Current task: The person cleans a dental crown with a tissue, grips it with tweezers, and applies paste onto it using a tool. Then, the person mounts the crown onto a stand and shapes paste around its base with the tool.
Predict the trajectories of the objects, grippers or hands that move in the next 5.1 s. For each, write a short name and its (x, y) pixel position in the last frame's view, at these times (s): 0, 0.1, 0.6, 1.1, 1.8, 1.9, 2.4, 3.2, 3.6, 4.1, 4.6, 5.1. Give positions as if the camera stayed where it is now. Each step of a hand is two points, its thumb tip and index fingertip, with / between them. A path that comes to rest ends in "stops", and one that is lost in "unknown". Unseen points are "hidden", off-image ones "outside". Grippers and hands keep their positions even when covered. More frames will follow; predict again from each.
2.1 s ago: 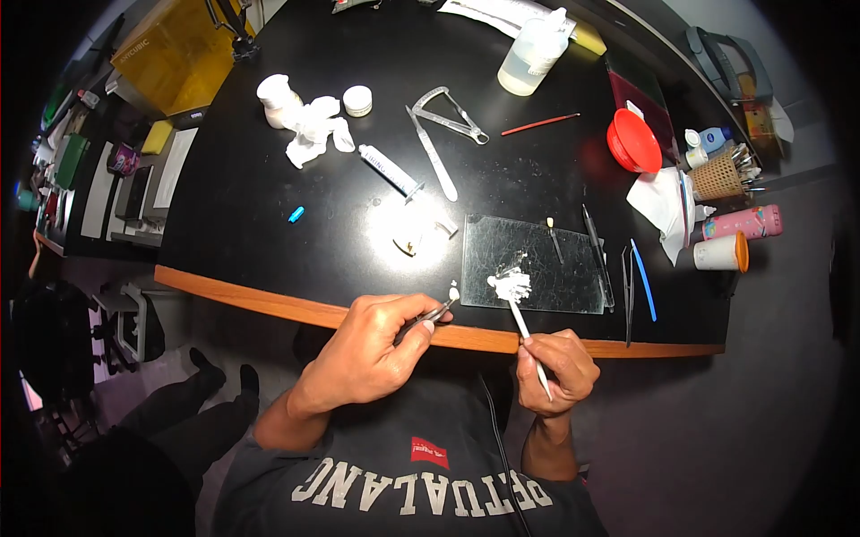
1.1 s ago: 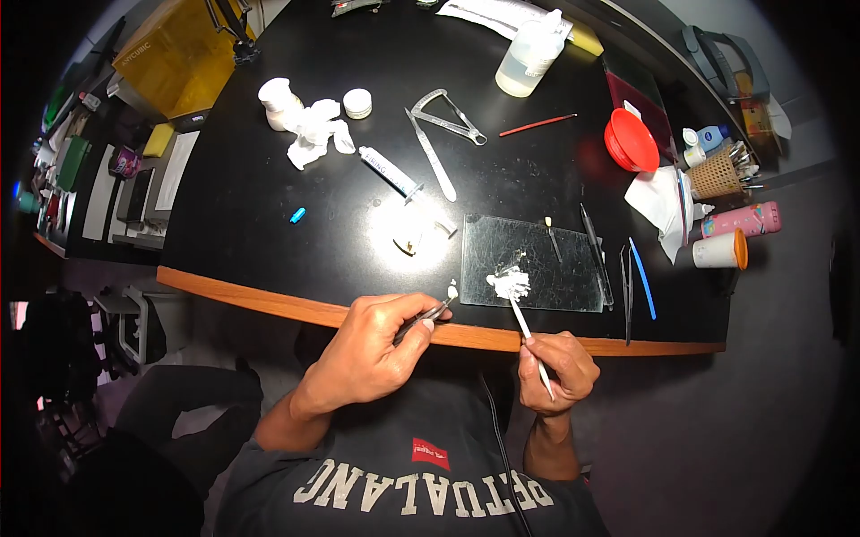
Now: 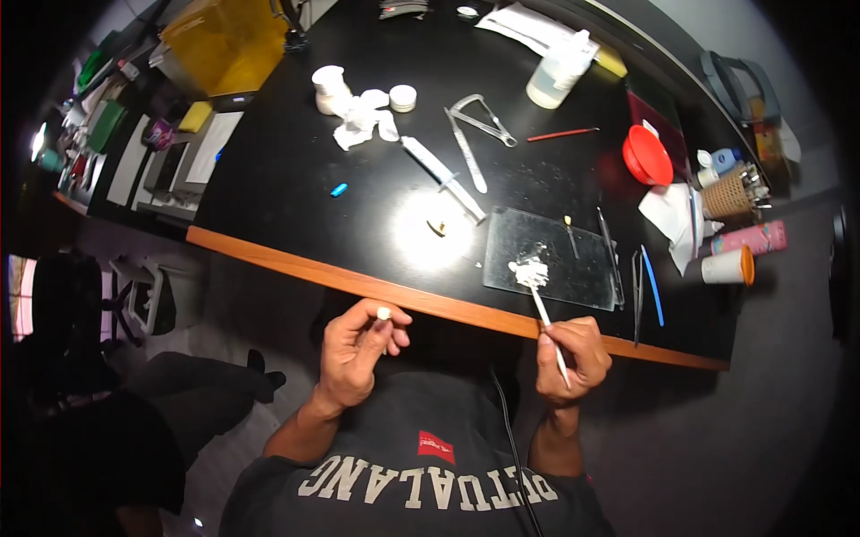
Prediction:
white dental applicator tool: (551, 336) (548, 335) (548, 329) (563, 317) (646, 172) (623, 181) (575, 226) (565, 224) stops
small white dental crown: (384, 313) (388, 313) (367, 305) (333, 305) (483, 79) (473, 93) (500, 144) (509, 146) stops
metal tweezers: hidden hidden hidden hidden hidden hidden (484, 131) (496, 136) stops
left hand: (384, 317)/(405, 320) (387, 318)/(409, 321) (351, 312)/(388, 285) (314, 311)/(373, 286) (457, 68)/(507, 89) (449, 84)/(504, 97) (477, 143)/(527, 131) (481, 141)/(517, 149) stops
right hand: (546, 333)/(549, 328) (543, 332)/(546, 328) (544, 331)/(546, 326) (558, 327)/(560, 308) (636, 155)/(636, 137) (610, 169)/(615, 147) (558, 213)/(565, 194) (530, 200)/(549, 186) (524, 200)/(540, 187) (537, 201)/(543, 181) (525, 196)/(542, 179) (545, 201)/(547, 182)

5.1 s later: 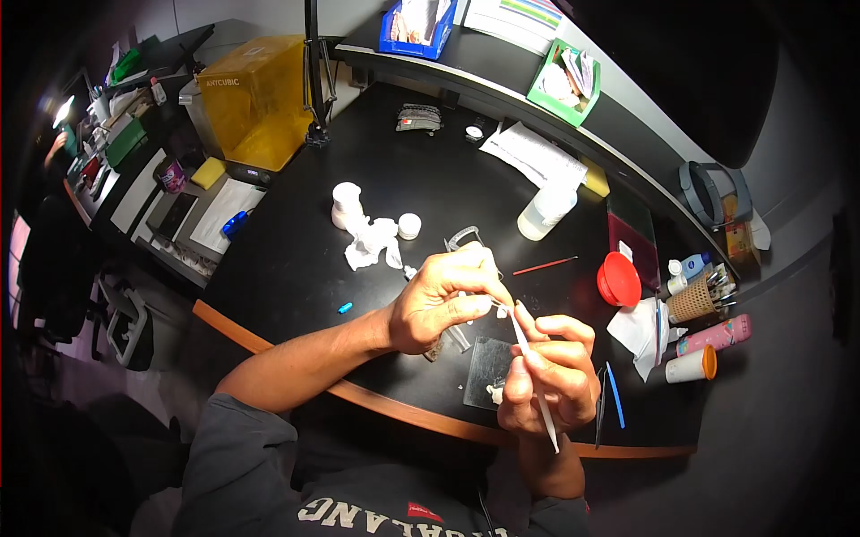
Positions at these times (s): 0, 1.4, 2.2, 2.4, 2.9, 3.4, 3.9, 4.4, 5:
white dental applicator tool: (535, 380) (529, 375) (579, 391) (535, 436) (520, 439) (553, 376) (536, 377) stops
small white dental crown: (501, 313) (501, 304) (494, 274) (494, 257) (502, 267) (510, 308) stops
left hand: (484, 308)/(506, 310) (485, 302)/(503, 309) (479, 272)/(503, 287) (480, 263)/(502, 279) (486, 274)/(502, 288) (497, 301)/(517, 311) stops
right hand: (522, 359)/(526, 351) (519, 356)/(521, 351) (566, 376)/(580, 371) (522, 418)/(526, 417) (507, 421)/(512, 421) (536, 360)/(551, 350) (526, 359)/(530, 353) (515, 359)/(528, 353) (525, 360)/(530, 352)

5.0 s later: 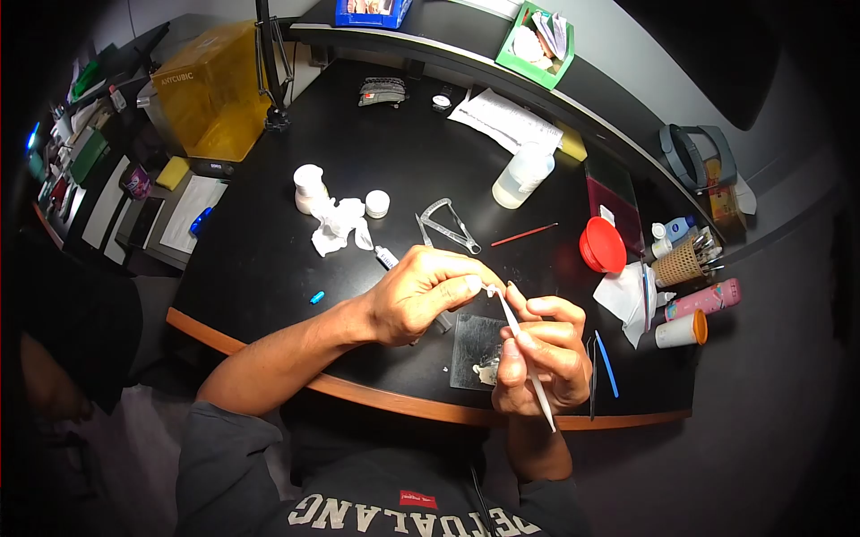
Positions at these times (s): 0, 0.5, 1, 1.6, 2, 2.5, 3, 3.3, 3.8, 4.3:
white dental applicator tool: (525, 360) (521, 358) (519, 359) (521, 360) (520, 361) (532, 367) (511, 423) (510, 422) (464, 426) (423, 440)
small white dental crown: (490, 291) (489, 290) (488, 289) (488, 291) (487, 290) (486, 282) (481, 279) (453, 302) (384, 393) (375, 408)
metal tweezers: (482, 286) (482, 284) (481, 283) (481, 285) (482, 285) (478, 279) (475, 274) (432, 329) (376, 398) (368, 414)
left hand: (475, 282)/(498, 290) (476, 282)/(497, 295) (476, 281)/(496, 295) (476, 284)/(497, 296) (474, 282)/(494, 297) (473, 278)/(490, 293) (468, 271)/(459, 292) (434, 297)/(428, 309) (379, 404)/(378, 390) (378, 412)/(376, 394)
right hand: (510, 342)/(514, 333) (507, 346)/(512, 336) (497, 347)/(508, 336) (499, 342)/(512, 337) (508, 342)/(512, 337) (518, 349)/(532, 343) (498, 404)/(501, 403) (497, 402)/(500, 402) (445, 414)/(453, 412) (403, 437)/(411, 435)

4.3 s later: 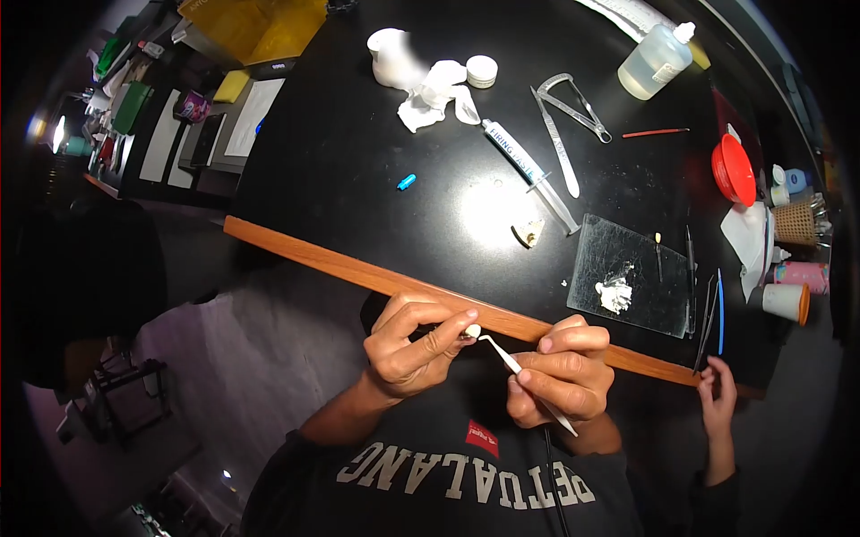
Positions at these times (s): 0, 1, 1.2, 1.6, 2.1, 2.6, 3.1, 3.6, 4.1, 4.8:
white dental applicator tool: (529, 384) (520, 381) (519, 380) (518, 380) (611, 366) (625, 363) (552, 383) (524, 379) stops
right hand: (504, 375)/(515, 375) (496, 371)/(505, 370) (496, 368)/(505, 368) (494, 370)/(502, 370) (601, 342)/(610, 349) (614, 335)/(620, 337) (533, 365)/(544, 368) (503, 361)/(510, 364) (504, 362)/(514, 363) (499, 361)/(506, 364)

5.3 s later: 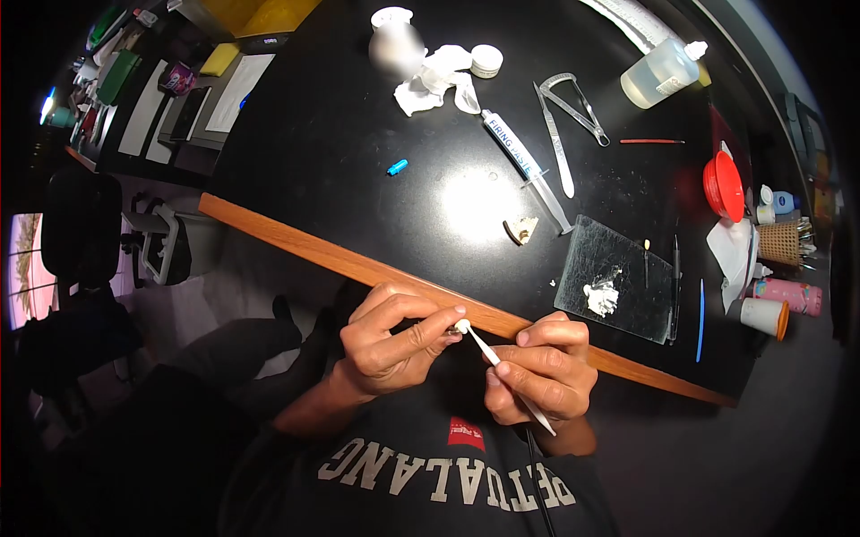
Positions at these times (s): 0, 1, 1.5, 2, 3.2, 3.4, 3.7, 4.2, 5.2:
white dental applicator tool: (512, 380) (610, 370) (519, 365) (512, 361) (511, 362) (513, 362) (515, 364) (511, 364) (602, 372)
small white dental crown: (462, 326) (482, 287) (474, 290) (477, 293) stops
metal tweezers: (451, 332) (470, 297) (462, 301) (463, 302) (467, 301) (467, 301) (468, 303) (466, 301) (470, 308)
left hand: (460, 334)/(467, 308) (463, 303)/(475, 279) (456, 308)/(466, 287) (456, 311)/(465, 287) (455, 308)/(467, 288) (460, 316)/(466, 289) (460, 315)/(465, 289) (459, 313)/(464, 286) (461, 315)/(473, 290)
right hand: (487, 363)/(496, 365) (602, 341)/(607, 340) (496, 347)/(505, 346) (490, 343)/(495, 342) (489, 348)/(493, 346) (489, 347)/(495, 345) (493, 346)/(500, 350) (492, 346)/(496, 348) (593, 348)/(608, 349)

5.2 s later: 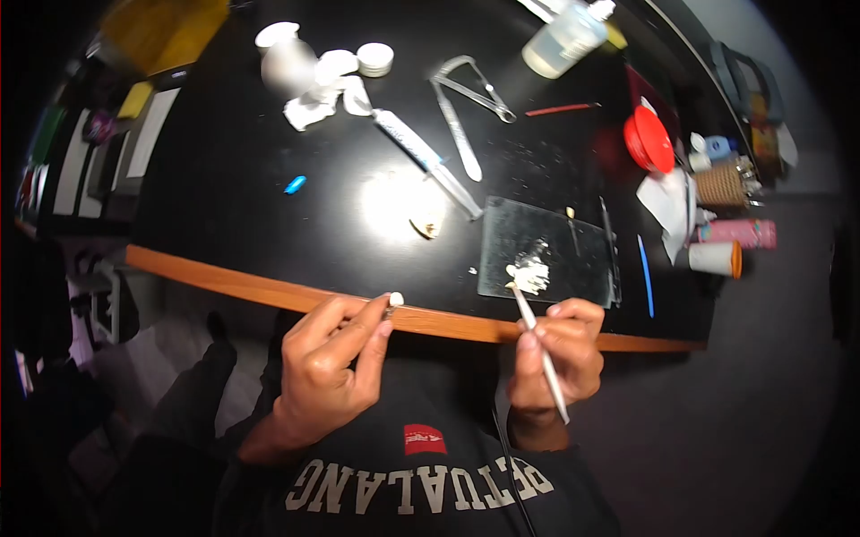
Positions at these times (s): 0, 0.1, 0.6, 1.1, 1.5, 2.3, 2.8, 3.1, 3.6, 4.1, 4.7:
white dental applicator tool: (540, 352) (566, 346) (555, 347) (470, 360) (466, 362) (508, 356) (553, 341) (517, 356) (469, 360) stops
small white dental crown: (396, 299) (407, 301) (408, 303) (419, 303) stops
metal tweezers: (388, 313) (398, 315) (401, 317) (408, 317) stops
left hand: (382, 322)/(387, 295) (392, 324)/(398, 296) (390, 328)/(397, 310) (395, 330)/(404, 306) stops
right hand: (526, 329)/(540, 328) (553, 319)/(559, 317) (535, 316)/(542, 315) (446, 349)/(451, 348) (443, 350)/(444, 348) (487, 340)/(497, 340) (536, 315)/(543, 314) (496, 342)/(505, 342) (447, 347)/(450, 342) (447, 349)/(457, 342) (450, 349)/(460, 346)

